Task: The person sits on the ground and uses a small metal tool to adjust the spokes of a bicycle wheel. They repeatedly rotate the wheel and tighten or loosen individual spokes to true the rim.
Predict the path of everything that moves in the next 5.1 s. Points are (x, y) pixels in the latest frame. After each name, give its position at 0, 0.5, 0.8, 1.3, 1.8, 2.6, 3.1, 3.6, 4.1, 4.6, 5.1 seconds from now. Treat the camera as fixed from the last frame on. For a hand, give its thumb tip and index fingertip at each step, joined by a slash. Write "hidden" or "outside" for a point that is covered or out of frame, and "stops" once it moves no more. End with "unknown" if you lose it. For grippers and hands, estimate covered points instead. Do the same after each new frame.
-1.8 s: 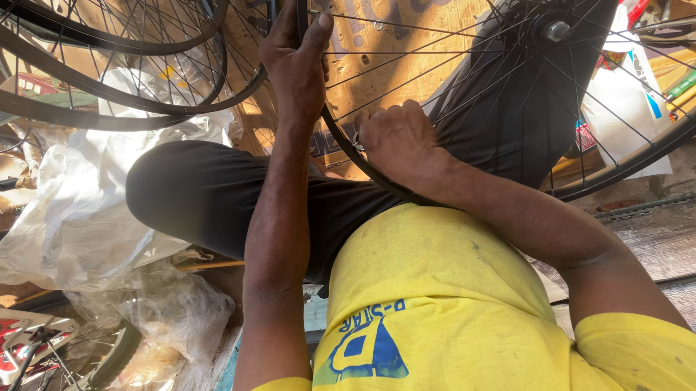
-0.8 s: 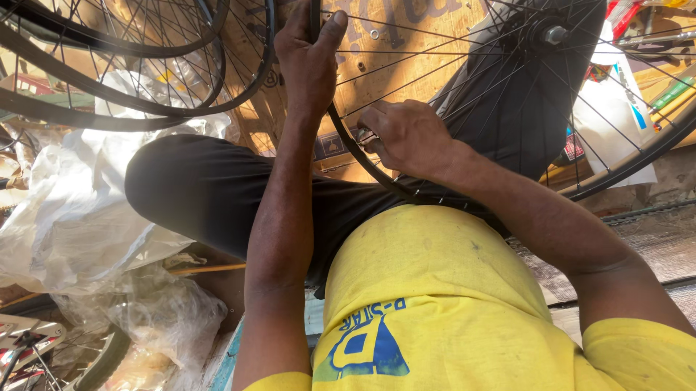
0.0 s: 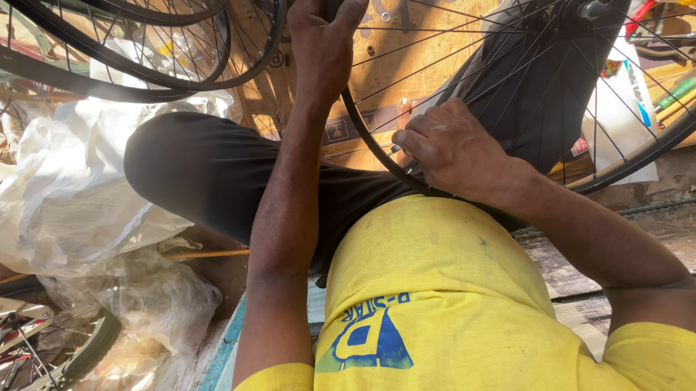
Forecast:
black spoked bicycle wheel: (576, 13) (575, 15) (567, 9) (558, 21) (560, 15) (559, 15) (566, 17) (561, 19) (567, 27) (560, 32) (526, 49)
small round metal spoke wrench: (398, 150) (394, 152) (391, 153) (397, 133) (381, 137) (384, 138) (383, 146) (386, 110) (361, 113) (360, 123) (405, 112)
left hand: outside/(357, 11) outside/(352, 15) outside (357, 21)/outside (353, 24)/outside (355, 27)/outside (357, 25)/outside (352, 15)/outside (319, 5)/outside (340, 15)/outside (345, 39)/(337, 7)
right hand: (422, 153)/(400, 139) (391, 145)/(398, 144) (405, 160)/(398, 145) (412, 140)/(409, 131) (384, 144)/(382, 131) (390, 147)/(386, 140) (385, 153)/(385, 143) (397, 108)/(385, 99) (365, 120)/(363, 103) (373, 132)/(368, 127) (409, 119)/(417, 113)

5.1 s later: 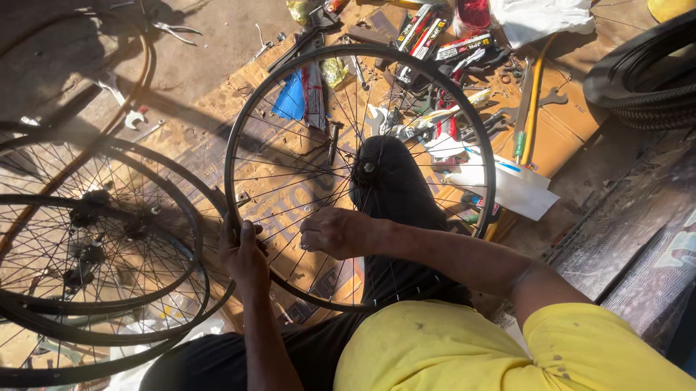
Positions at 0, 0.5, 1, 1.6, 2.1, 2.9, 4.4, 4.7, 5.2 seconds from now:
black spoked bicycle wheel: (362, 174) (356, 177) (356, 180) (351, 181) (352, 182) (354, 176) (347, 171) (339, 172) (349, 176)
small round metal spoke wrench: (304, 245) (301, 248) (304, 251) (300, 254) (299, 253) (298, 250) (287, 249) (287, 250) (284, 258)
left hand: (249, 221)/(237, 207) (292, 227)/(280, 208) (295, 248)/(283, 217) (305, 258)/(283, 222) (298, 264)/(283, 227) (296, 248)/(279, 224) (306, 246)/(284, 227) (285, 236)/(276, 238) (247, 252)/(248, 247)
right hand: (309, 248)/(313, 242) (305, 251)/(306, 245) (307, 257)/(309, 250) (306, 261)/(310, 253) (309, 261)/(308, 248) (308, 261)/(303, 245) (311, 233)/(298, 220) (305, 241)/(293, 226) (302, 227)/(309, 221)

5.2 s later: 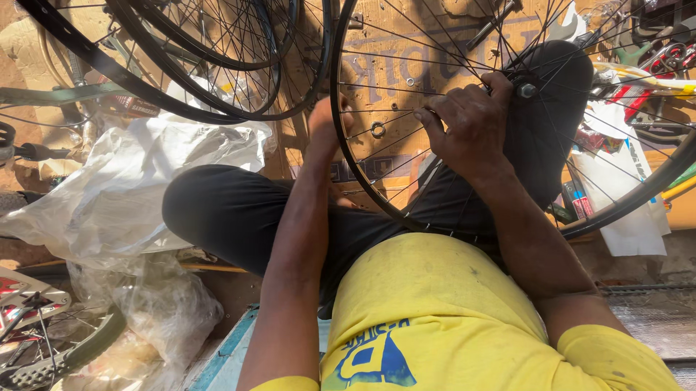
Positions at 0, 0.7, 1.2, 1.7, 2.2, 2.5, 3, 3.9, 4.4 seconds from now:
black spoked bicycle wheel: (520, 87) (532, 69) (524, 75) (523, 68) (531, 78) (535, 76) (540, 70) stops
small round metal spoke wrench: (377, 130) (346, 84) (314, 38) (413, 96) (407, 128) (392, 137) (382, 146) (376, 137) (376, 134)
left hand: (333, 101)/(337, 97) (371, 120)/(369, 122) (285, 42)/(291, 44) (432, 116)/(412, 92) (354, 35)/(339, 29) (364, 50)/(357, 23) (371, 53)/(356, 21) (371, 54)/(356, 25) (376, 57)/(361, 28)
right hand: (418, 111)/(431, 109) (432, 107)/(439, 96) (428, 113)/(436, 106) (415, 130)/(422, 103) (405, 140)/(407, 130) (407, 142)/(395, 137) (395, 162)/(386, 148) (386, 144)/(379, 130) (398, 135)/(388, 129)

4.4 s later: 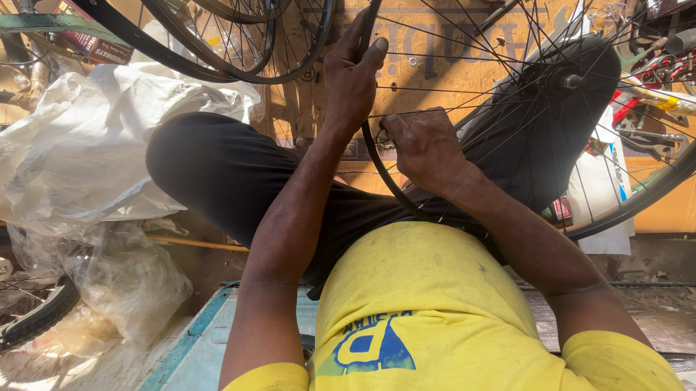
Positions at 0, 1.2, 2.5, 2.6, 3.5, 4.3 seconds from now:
small round metal spoke wrench: (384, 137) (384, 145) (384, 161) (383, 157) (397, 143) (397, 154)
left hand: (383, 47)/(368, 12) (377, 47)/(366, 15) (377, 29)/outside (376, 35)/(359, 5) (384, 45)/(372, 5) (384, 47)/(369, 9)
right hand: (399, 134)/(388, 127) (389, 158)/(384, 127) (387, 171)/(376, 147) (393, 178)/(382, 152) (403, 162)/(398, 138) (401, 166)/(389, 143)

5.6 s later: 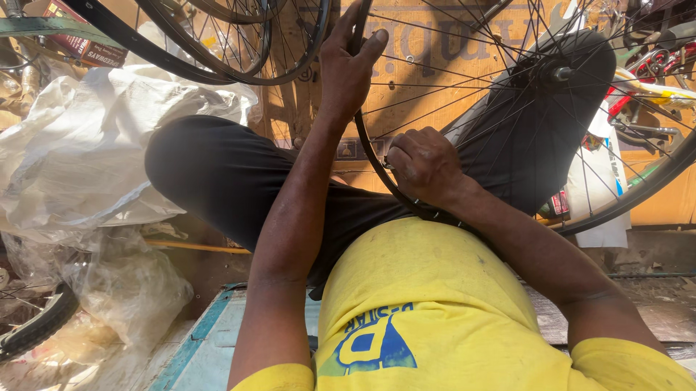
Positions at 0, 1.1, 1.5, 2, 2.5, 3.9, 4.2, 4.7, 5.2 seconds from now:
small round metal spoke wrench: (388, 162) (386, 142) (387, 142) (385, 140) (385, 146) (384, 149) (386, 159) (396, 140) (381, 143)
right hand: (392, 155)/(396, 157) (388, 142)/(384, 129) (389, 162)/(387, 146) (391, 157)/(390, 136) (391, 167)/(381, 136) (390, 164)/(386, 142) (393, 155)/(390, 153) (411, 146)/(402, 138) (392, 144)/(384, 134)

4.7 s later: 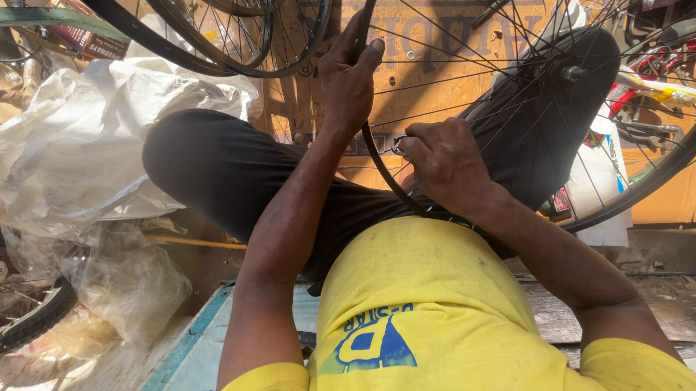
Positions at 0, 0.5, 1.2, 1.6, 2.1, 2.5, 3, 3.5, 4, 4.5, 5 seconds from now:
small round metal spoke wrench: (399, 146) (384, 148) (387, 156) (383, 155) (396, 149) (395, 154) (395, 156) (386, 147) (384, 146) (408, 186) (408, 183)
left hand: (380, 43)/(367, 7) (376, 44)/(362, 10) (379, 43)/(365, 8) (383, 48)/(366, 10) (379, 41)/(363, 5) (380, 42)/(364, 3) (379, 31)/(372, 1) (382, 33)/outside (381, 33)/outside (377, 29)/(376, 15) (376, 34)/(369, 3)
right hand: (414, 152)/(405, 144) (395, 149)/(386, 139) (389, 159)/(381, 142) (393, 150)/(388, 144) (415, 156)/(399, 144) (397, 163)/(388, 138) (394, 164)/(400, 153) (394, 149)/(388, 137) (390, 157)/(385, 144) (426, 191)/(408, 181) (418, 196)/(408, 184)

